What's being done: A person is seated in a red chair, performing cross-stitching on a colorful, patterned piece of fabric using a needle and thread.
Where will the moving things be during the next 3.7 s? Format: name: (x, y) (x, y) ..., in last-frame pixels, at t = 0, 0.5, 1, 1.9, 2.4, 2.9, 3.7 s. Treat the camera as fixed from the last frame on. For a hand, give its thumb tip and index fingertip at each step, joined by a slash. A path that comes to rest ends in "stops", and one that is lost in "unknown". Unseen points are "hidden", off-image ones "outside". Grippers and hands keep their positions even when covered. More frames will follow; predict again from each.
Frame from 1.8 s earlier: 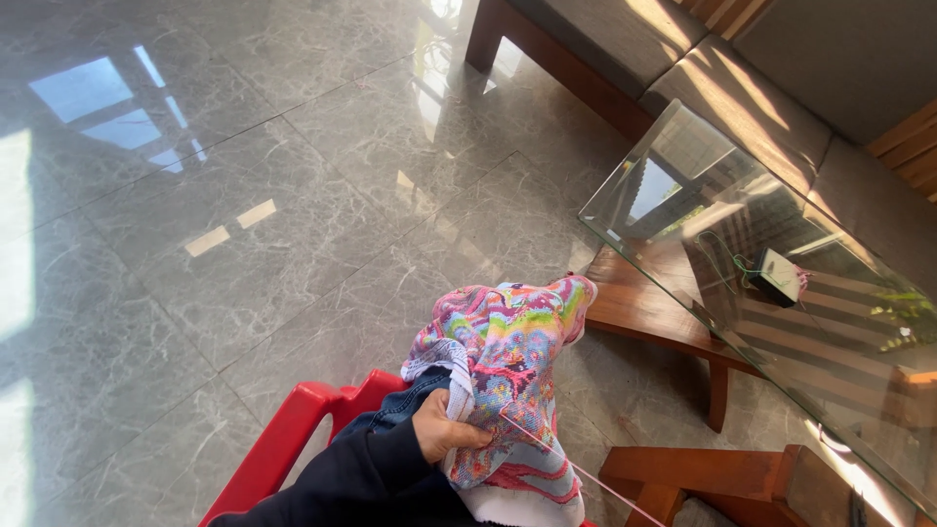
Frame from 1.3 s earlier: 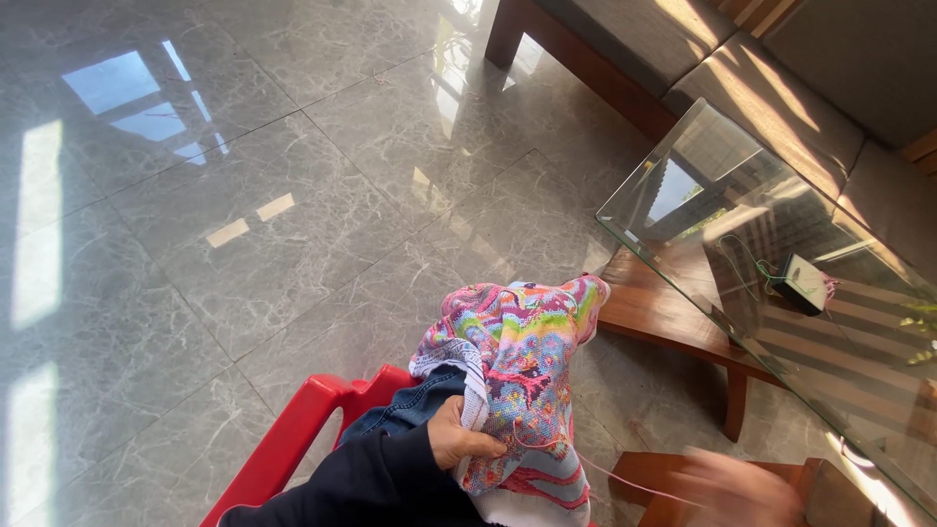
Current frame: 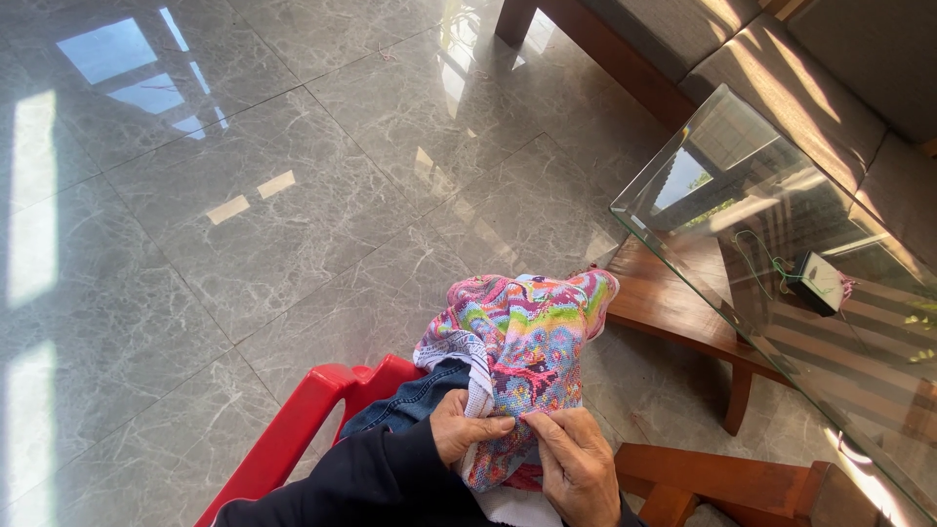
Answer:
needle with pink thread: (523, 419) (522, 420) (519, 426) hidden hidden (653, 501) (529, 434)
left hand: (514, 424)/(521, 407) (513, 426)/(520, 409) (511, 428)/(523, 408) (524, 447)/(530, 417) (521, 432)/(526, 405) (525, 439)/(528, 410) (528, 443)/(530, 417)
right hand: (536, 430)/(529, 410) (536, 424)/(525, 413) (525, 422)/(521, 421) (521, 467)/(520, 458) unknown

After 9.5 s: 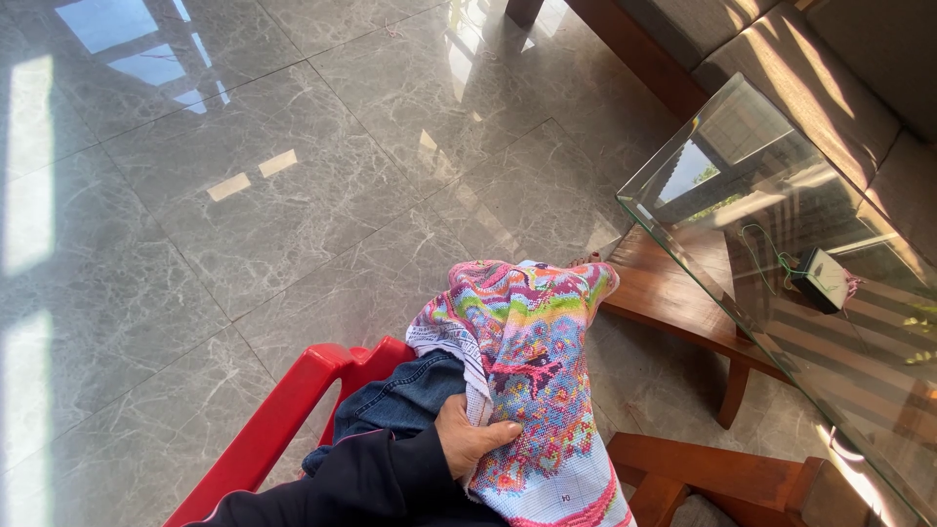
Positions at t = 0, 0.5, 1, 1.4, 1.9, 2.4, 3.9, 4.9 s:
colorful cross-stitch fabric: (533, 375) (527, 374) (519, 369) (519, 359) (512, 365) stops
needle with pink thread: hidden hidden hidden hidden hidden (706, 392) (502, 393) (504, 399)
left hand: (520, 422)/(519, 398) (499, 403)/(513, 375) (499, 398)/(506, 380) (498, 410)/(497, 398) (484, 392)/(498, 371) (493, 394)/(500, 379) (497, 397)/(482, 377) (503, 418)/(513, 386)

